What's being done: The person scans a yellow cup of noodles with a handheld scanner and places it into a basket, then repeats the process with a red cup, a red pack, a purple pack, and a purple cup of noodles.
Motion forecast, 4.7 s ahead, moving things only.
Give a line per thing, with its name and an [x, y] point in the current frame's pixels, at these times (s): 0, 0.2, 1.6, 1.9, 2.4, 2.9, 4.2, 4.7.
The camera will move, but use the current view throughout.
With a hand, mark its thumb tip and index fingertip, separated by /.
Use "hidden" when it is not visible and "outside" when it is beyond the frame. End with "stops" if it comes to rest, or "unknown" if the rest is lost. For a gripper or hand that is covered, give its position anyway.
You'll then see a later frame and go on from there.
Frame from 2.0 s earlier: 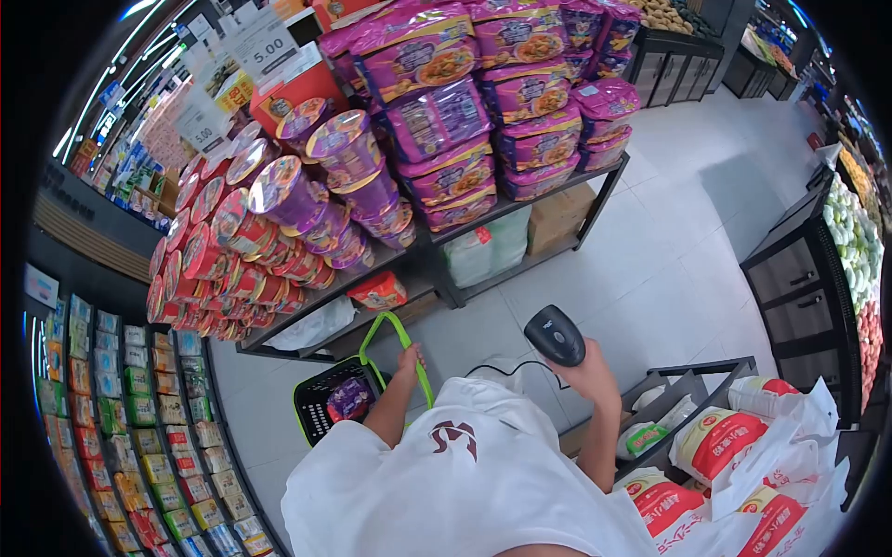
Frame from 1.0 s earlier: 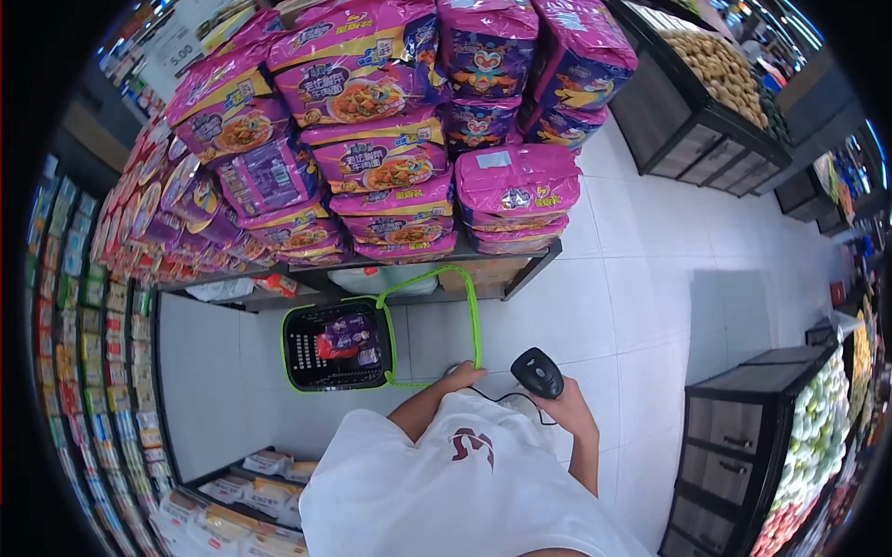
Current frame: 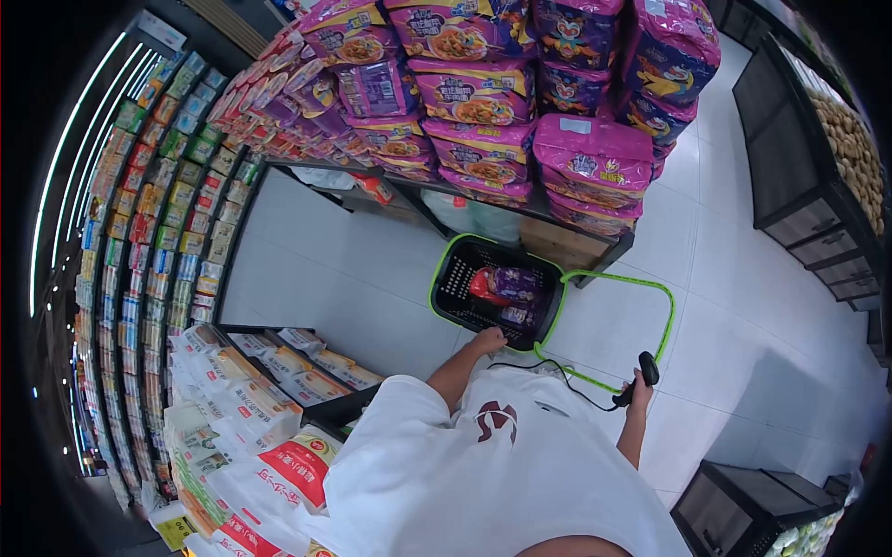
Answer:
black shopping basket with green handle: [496, 291] [507, 297] [644, 342] [684, 334] [753, 299] [769, 257] [744, 117] [728, 97]
black handheld barcode scanner: [647, 372] [654, 370] [758, 379] [779, 361] [837, 284] [825, 221] [770, 87] [743, 45]
red noodle multipack: [482, 285] [492, 289] [585, 317] [617, 316] [693, 311] [730, 273] [728, 148] [715, 128]
purple noodle multipack: [513, 283] [523, 287] [610, 316] [640, 320] [705, 294] [729, 255] [717, 133] [703, 115]
purple noodle multipack: [516, 316] [525, 317] [611, 346] [639, 345] [718, 314] [752, 265] [734, 134] [717, 115]
left hand: [506, 342]/[500, 341] [488, 342]/[484, 345] [656, 376]/[646, 385] [684, 377]/[679, 388] [751, 285]/[749, 291] [777, 214]/[776, 218] [728, 87]/[731, 93] [712, 69]/[704, 75]
right hand: [636, 368]/[635, 374] [644, 366]/[644, 371] [750, 384]/[749, 390] [773, 368]/[772, 369] [832, 287]/[832, 291] [826, 231]/[824, 231] [773, 92]/[774, 96] [746, 49]/[749, 53]

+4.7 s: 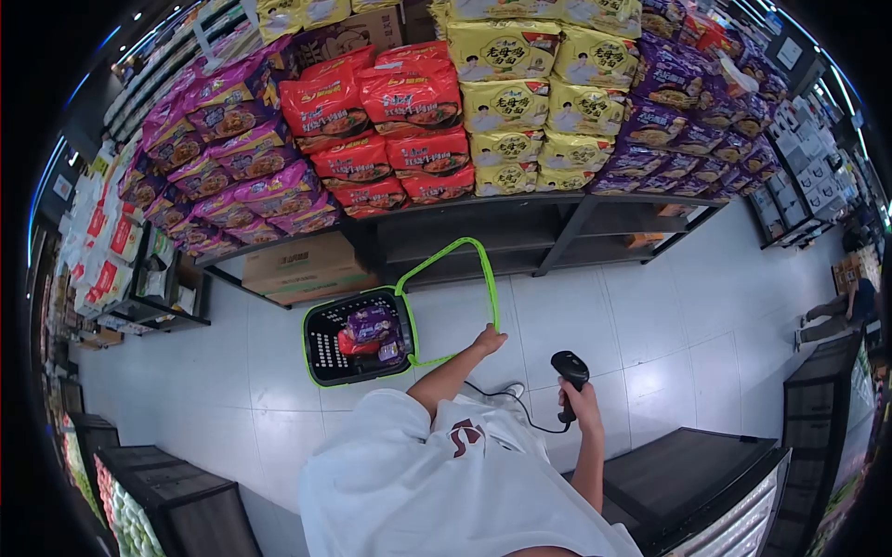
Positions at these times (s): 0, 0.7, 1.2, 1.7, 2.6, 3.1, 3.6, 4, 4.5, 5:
black shopping basket with green handle: [360, 337] [402, 315] [384, 350] stops
black handheld barcode scanner: [570, 370] [555, 356] [497, 385] [474, 394] hidden hidden hidden hidden hidden [417, 273]
red noodle multipack: [351, 343] [391, 329] [421, 318] [425, 318] [416, 315] [392, 274] [369, 276] [370, 276] [361, 279] [298, 255]
purple noodle multipack: [368, 324] [416, 316] [443, 314] stops
purple noodle multipack: [389, 350] [434, 341] [462, 331] stops
left hand: [506, 335]/[492, 327] [549, 351]/[542, 345] [417, 357]/[408, 358] [420, 325]/[416, 328] [367, 310]/[364, 324] [316, 233]/[322, 236] [304, 233]/[312, 232] [316, 283]/[315, 260] [316, 288]/[326, 271] [290, 285]/[321, 265]
right hand: [562, 380]/[562, 391] [549, 367]/[552, 376] [494, 392]/[496, 396] [468, 396]/[471, 404] [475, 320]/[472, 320] [461, 279]/[436, 264] [429, 285]/[410, 268] [423, 290]/[408, 272] [411, 287]/[396, 271] [416, 269]/[410, 275]

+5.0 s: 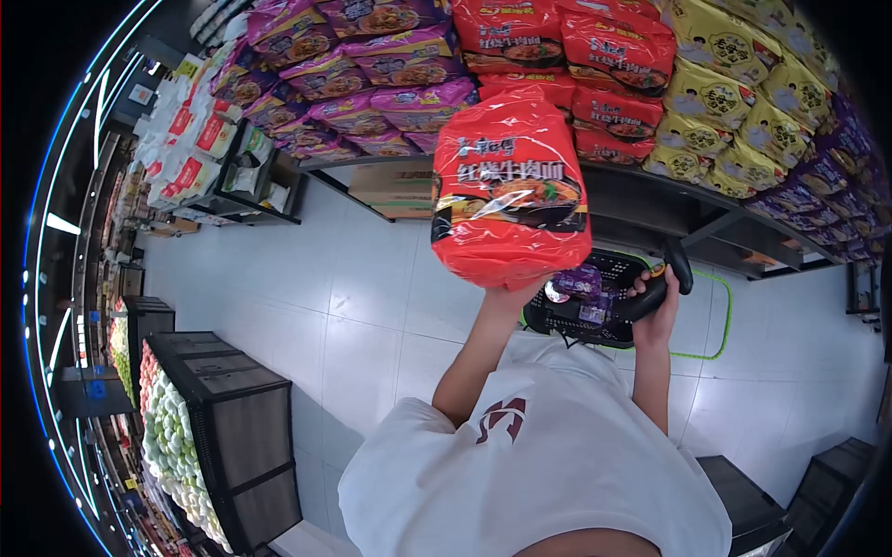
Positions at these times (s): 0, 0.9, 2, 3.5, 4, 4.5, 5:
black handheld barcode scanner: [669, 273] [650, 327] [609, 317] [663, 260] [646, 273] [634, 278] [662, 305]
red noodle multipack: [509, 191] [466, 277] [455, 203] [541, 278] [471, 195] [445, 171] outside
left hand: [484, 229]/[533, 213] [508, 249]/[563, 274] [491, 223]/[532, 188] [455, 260]/[490, 249] [403, 194]/[435, 174] [345, 141]/[391, 115] outside
right hand: [671, 268]/[658, 270] [617, 356]/[628, 322] [604, 352]/[607, 316] [632, 267]/[637, 247] [630, 305]/[636, 272] [639, 305]/[645, 268] [652, 327]/[665, 304]

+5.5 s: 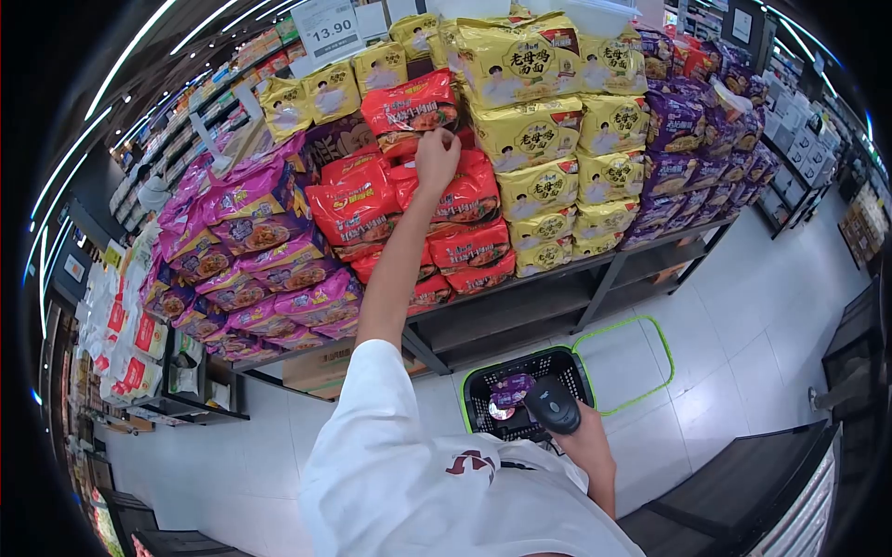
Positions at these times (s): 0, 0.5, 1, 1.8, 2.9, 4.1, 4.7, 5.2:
black handheld barcode scanner: [552, 404] [543, 404] [577, 436] [737, 393] [662, 408] [783, 283] [778, 257] [768, 264]
purple noodle multipack: [511, 390] [511, 390] [511, 390] [511, 390] [532, 386] [726, 246] [758, 148] [697, 63]
left hand: [459, 142]/[447, 134] [444, 153]/[442, 148] [512, 378]/[514, 378] [610, 428]/[606, 430] [533, 384]/[535, 388] [731, 207]/[729, 212] [767, 101]/[759, 105] [705, 21]/[697, 20]
right hand: [550, 426]/[555, 406] [544, 424]/[547, 402] [567, 454]/[573, 442] [731, 399]/[728, 400] [661, 410]/[662, 416] [789, 293]/[784, 281] [781, 269]/[778, 268] [769, 276]/[768, 277]

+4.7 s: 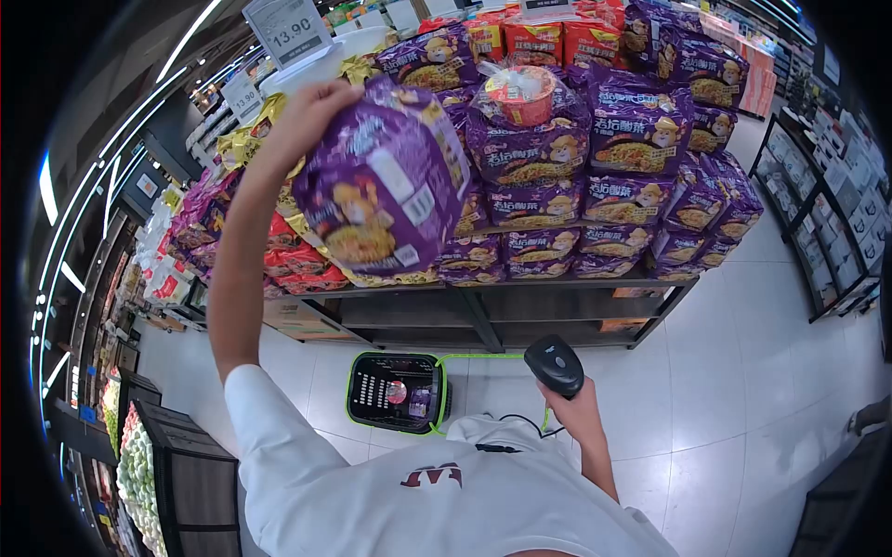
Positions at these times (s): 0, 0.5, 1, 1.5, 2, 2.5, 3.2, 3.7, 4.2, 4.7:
black handheld barcode scanner: [555, 366] [531, 368] [549, 368] [560, 367] [586, 380] [587, 381] [474, 377] [443, 415] [449, 429] [414, 388]
purple noodle multipack: [382, 178] [378, 67] [409, 59] outside [521, 32] [525, 36] hidden hidden hidden hidden
purple noodle multipack: [420, 402] [420, 402] [420, 402] [420, 402] [420, 402] [420, 402] [420, 402] [420, 402] [420, 396] [337, 348]
left hand: [360, 89]/[360, 106] [354, 9]/[362, 10] [384, 13]/[390, 8] outside outside/[513, 1] outside/[518, 4] [409, 442]/[408, 445] [427, 404]/[428, 406] [437, 413]/[438, 414] [342, 373]/[339, 375]
right hand: [540, 389]/[545, 384] [513, 387]/[518, 387] [531, 385]/[533, 384] [542, 380]/[542, 379] [565, 387]/[566, 392] [566, 391]/[567, 396] [465, 392]/[469, 395] [435, 425]/[439, 428] [440, 437]/[442, 439] [405, 400]/[408, 401]

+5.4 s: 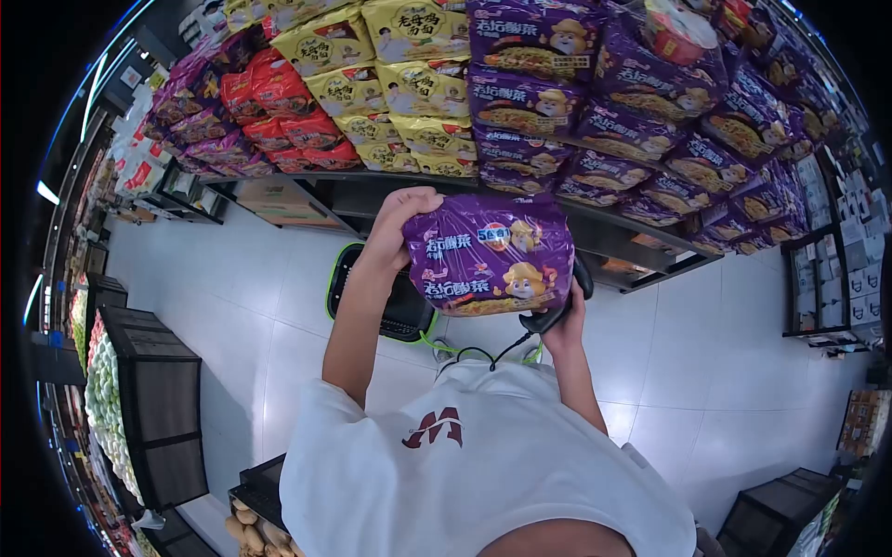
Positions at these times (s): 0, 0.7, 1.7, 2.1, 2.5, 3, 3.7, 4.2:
black handheld barcode scanner: [580, 283] [616, 280] [592, 350] [615, 302] [639, 295] [664, 287] [657, 274] [647, 299]
purple noodle multipack: [489, 253] [519, 263] [495, 260] [557, 256] [643, 309] [611, 266] outside outside
left hand: [435, 199]/[427, 215] [472, 177]/[462, 181] [471, 215]/[479, 222] [585, 236]/[567, 237] [660, 299]/[696, 284] [628, 247]/[643, 243] unknown
right hand: [572, 277]/[551, 268] [600, 286]/[582, 270] [589, 375]/[588, 362] [606, 308]/[598, 312] [648, 287]/[620, 266] [661, 279]/[635, 257] [655, 266]/[637, 264] [642, 295]/[626, 297]

